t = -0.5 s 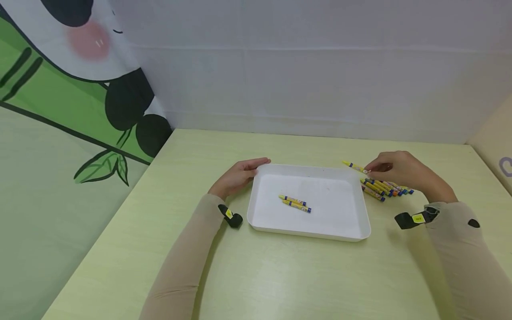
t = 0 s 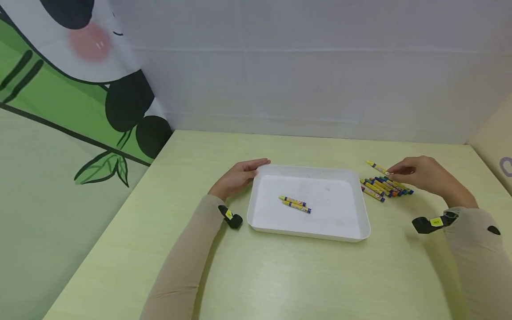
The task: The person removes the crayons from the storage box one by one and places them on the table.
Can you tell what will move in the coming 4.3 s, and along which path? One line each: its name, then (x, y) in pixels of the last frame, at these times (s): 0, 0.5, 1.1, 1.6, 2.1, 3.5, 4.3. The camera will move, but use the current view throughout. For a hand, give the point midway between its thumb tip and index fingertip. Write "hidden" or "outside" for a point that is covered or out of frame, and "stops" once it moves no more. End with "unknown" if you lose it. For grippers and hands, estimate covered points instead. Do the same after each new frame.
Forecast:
yellow crayon: (379, 169) (393, 170) (400, 179) (403, 183) stops
right hand: (379, 176) (393, 177) (402, 184) (405, 187) (404, 185) (369, 164) (325, 175)

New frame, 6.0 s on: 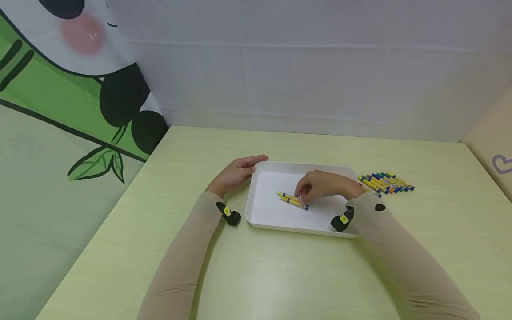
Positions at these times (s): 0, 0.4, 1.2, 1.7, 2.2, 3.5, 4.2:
yellow crayon: (290, 196) (290, 197) (290, 196) (292, 191) (304, 181) (362, 170) (387, 173)
right hand: (292, 201) (292, 200) (293, 197) (297, 191) (309, 184) (364, 175) (388, 178)

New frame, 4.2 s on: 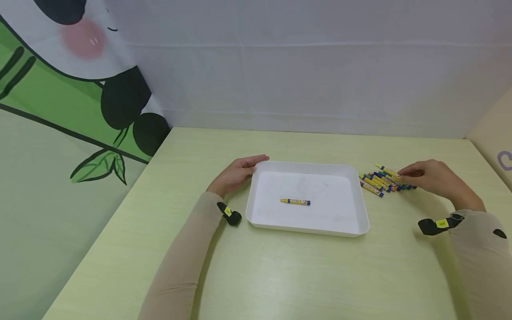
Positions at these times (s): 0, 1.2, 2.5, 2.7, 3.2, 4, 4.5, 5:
yellow crayon: (388, 172) (410, 178) (413, 186) stops
right hand: (390, 177) (411, 182) (407, 178) (399, 175) (374, 171) (333, 174) (311, 185) (301, 194)

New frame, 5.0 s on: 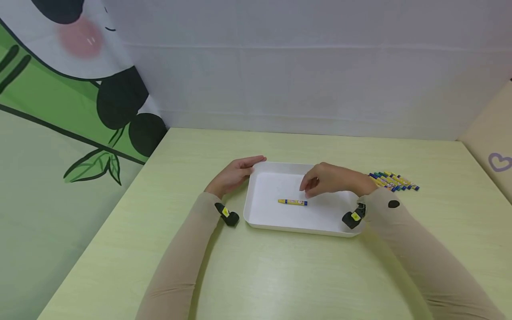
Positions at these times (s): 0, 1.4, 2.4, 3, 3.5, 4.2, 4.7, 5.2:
orange-yellow crayon: (292, 202) (291, 204) (294, 197) (305, 189) (318, 182) (345, 179) (359, 182) (366, 184)
right hand: (297, 194) (291, 206) (295, 198) (307, 191) (320, 186) (345, 184) (358, 187) (365, 189)

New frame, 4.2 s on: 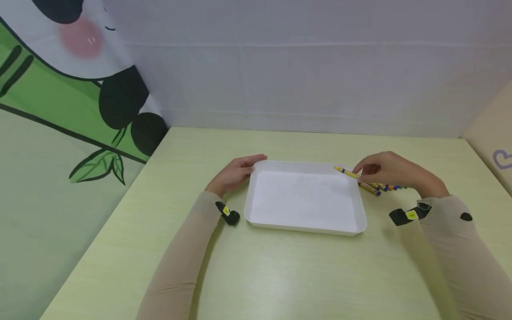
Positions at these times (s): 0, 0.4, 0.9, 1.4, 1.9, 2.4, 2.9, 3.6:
orange-yellow crayon: (348, 173) (362, 176) (368, 178) (368, 185) (369, 190) stops
right hand: (348, 178) (361, 180) (367, 183) (366, 190) stops

